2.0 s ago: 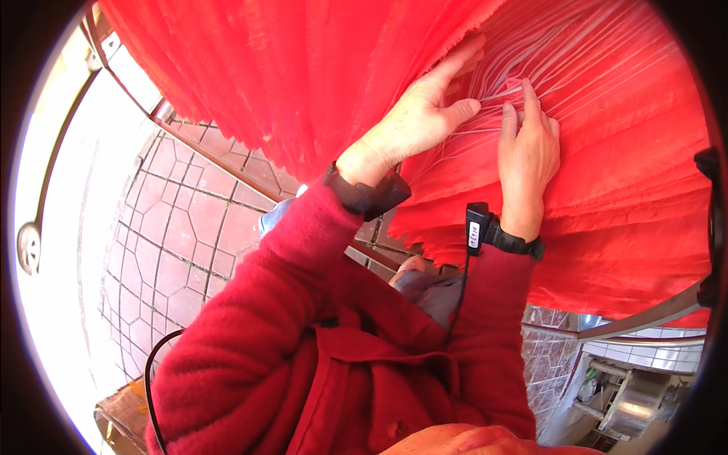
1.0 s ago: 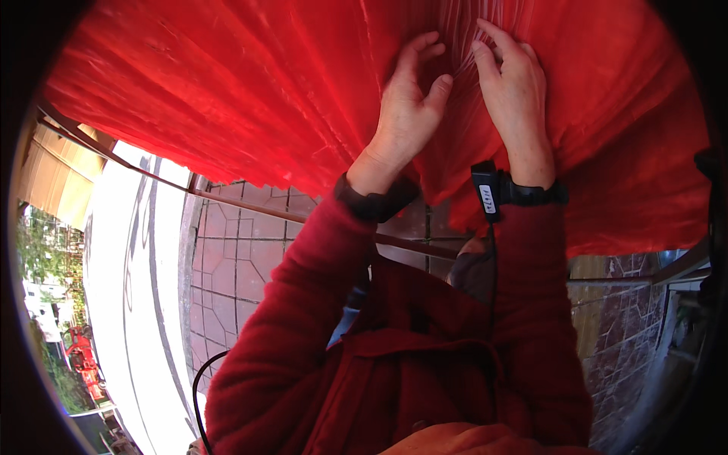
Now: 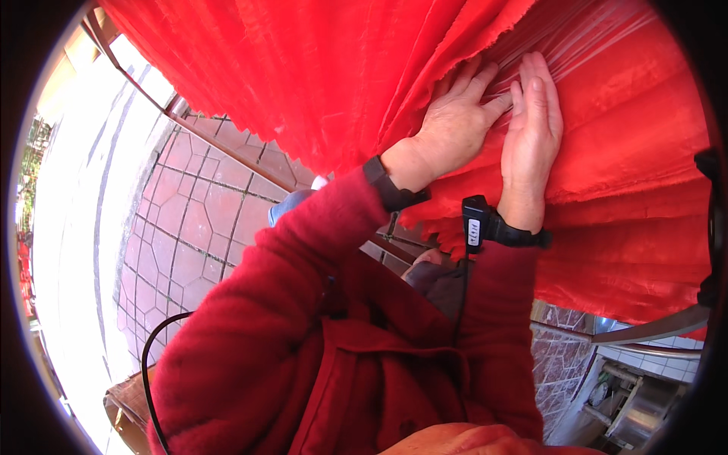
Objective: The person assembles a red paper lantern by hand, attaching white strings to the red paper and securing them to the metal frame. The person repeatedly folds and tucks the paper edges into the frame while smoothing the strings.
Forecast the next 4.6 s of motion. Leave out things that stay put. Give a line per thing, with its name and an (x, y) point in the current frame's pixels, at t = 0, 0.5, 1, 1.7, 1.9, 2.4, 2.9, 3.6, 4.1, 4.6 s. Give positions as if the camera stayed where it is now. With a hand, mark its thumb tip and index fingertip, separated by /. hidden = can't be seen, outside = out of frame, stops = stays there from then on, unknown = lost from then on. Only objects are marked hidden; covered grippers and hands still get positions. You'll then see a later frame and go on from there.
red pleated lantern sheet: (421, 91) (414, 96) (417, 98) (403, 99) (404, 99) (411, 106) (410, 106) (399, 104) stops
bunch of white strings: (546, 55) (531, 69) (527, 72) (509, 74) (511, 75) (519, 79) (511, 82) (498, 81) (508, 68) (508, 73)
left hand: (485, 119)/(512, 97) (462, 85)/(487, 48) (452, 94)/(477, 80) (459, 82)/(471, 54) (465, 83)/(471, 50) (487, 100)/(488, 60) (452, 101)/(467, 79) (449, 84)/(458, 52) (473, 97)/(467, 53) (454, 101)/(473, 53)
right hand: (540, 79)/(535, 58) (557, 89)/(560, 70) (503, 101)/(495, 76) (521, 99)/(519, 79) (534, 96)/(537, 75) (542, 99)/(550, 78) (504, 107)/(510, 81) (529, 102)/(540, 79) (494, 99)/(521, 77) (465, 113)/(477, 84)

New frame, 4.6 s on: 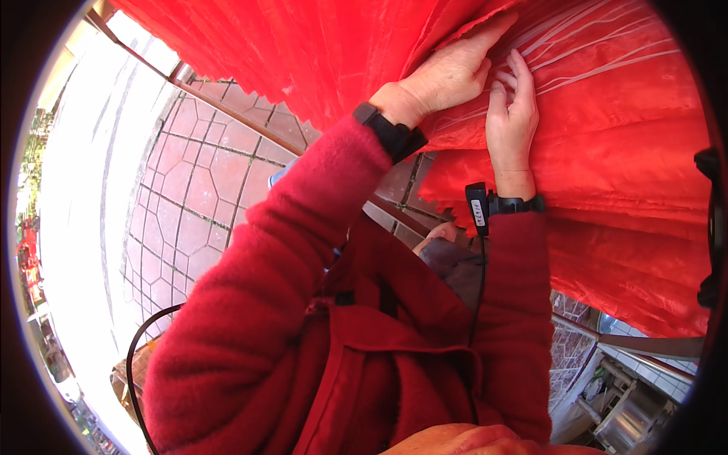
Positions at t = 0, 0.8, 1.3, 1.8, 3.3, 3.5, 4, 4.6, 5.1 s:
red pleated lantern sheet: (427, 66) (426, 74) (428, 72) (447, 62) (419, 68) (424, 71) (421, 73) (425, 67) (420, 56)
bunch of white strings: (546, 45) (534, 60) (522, 71) (534, 64) (531, 63) (538, 61) (527, 64) (529, 60) (537, 47)
left hand: (484, 68)/(509, 18) (467, 51)/(496, 0) (465, 55)/(501, 34) (481, 77)/(497, 54) (466, 73)/(484, 47) (467, 73)/(484, 47) (447, 65)/(466, 34) (461, 64)/(468, 36) (479, 52)/(478, 42)
right hand: (496, 83)/(511, 53) (510, 86)/(534, 71) (525, 92)/(542, 78) (514, 87)/(528, 68) (505, 90)/(512, 78) (516, 90)/(517, 80) (526, 91)/(524, 82) (513, 91)/(514, 81) (481, 91)/(475, 82)

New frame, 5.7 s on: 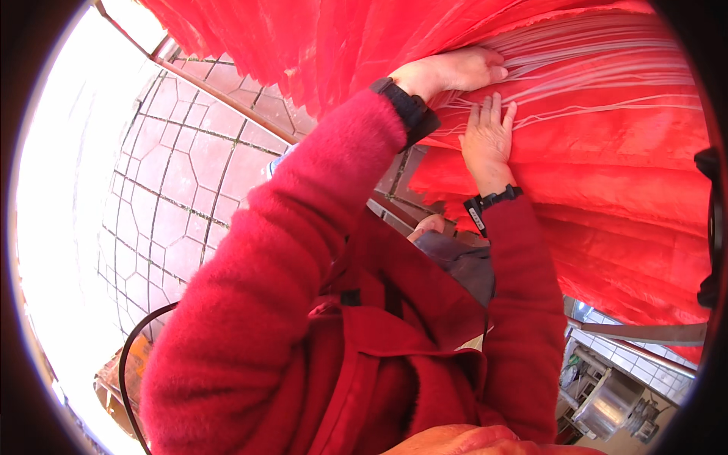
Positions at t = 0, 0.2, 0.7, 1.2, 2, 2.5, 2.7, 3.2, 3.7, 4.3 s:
red pleated lantern sheet: (432, 66) (431, 70) (424, 77) (442, 76) (442, 85) (425, 83) (425, 87) (422, 94) (418, 97) (413, 92)
bunch of white strings: (552, 68) (541, 75) (515, 83) (511, 87) (514, 106) (502, 104) (501, 105) (493, 107) stops
left hand: (508, 73)/(503, 60) (500, 68)/(495, 50) (467, 66)/(483, 51) (472, 114)/(481, 106) (472, 145)/(490, 130) (444, 128)/(457, 106) (435, 128)/(446, 105) (413, 142)/(436, 124) (421, 153)/(435, 141) (414, 120)/(426, 107)
right hand: (465, 131)/(479, 101) (475, 143)/(491, 115) (486, 145)/(504, 118) (486, 135)/(494, 119) (465, 134)/(472, 118) (470, 154)/(478, 135) (473, 155)/(480, 138) (463, 152)/(461, 141) (444, 164)/(438, 151) (459, 171)/(463, 161)

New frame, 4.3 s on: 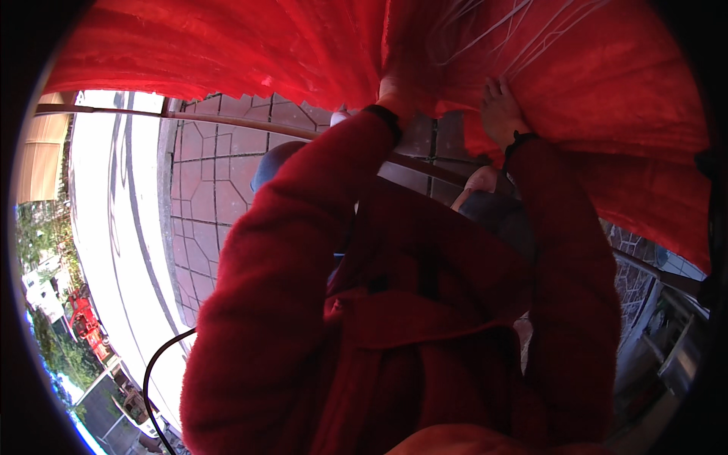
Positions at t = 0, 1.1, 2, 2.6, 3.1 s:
red pleated lantern sheet: (398, 48) (409, 51) (428, 62) (407, 64) (407, 66)
bunch of white strings: (495, 32) (484, 42) (511, 53) (475, 51) (469, 52)
left hand: (411, 76)/(419, 57) (426, 118)/(438, 113) (437, 122)/(441, 115) (400, 116)/(398, 115) (394, 117)/(391, 116)
right hand: (484, 114)/(487, 101) (471, 117)/(470, 119) (473, 134)/(469, 130) (480, 135)/(480, 137) (483, 135)/(483, 137)

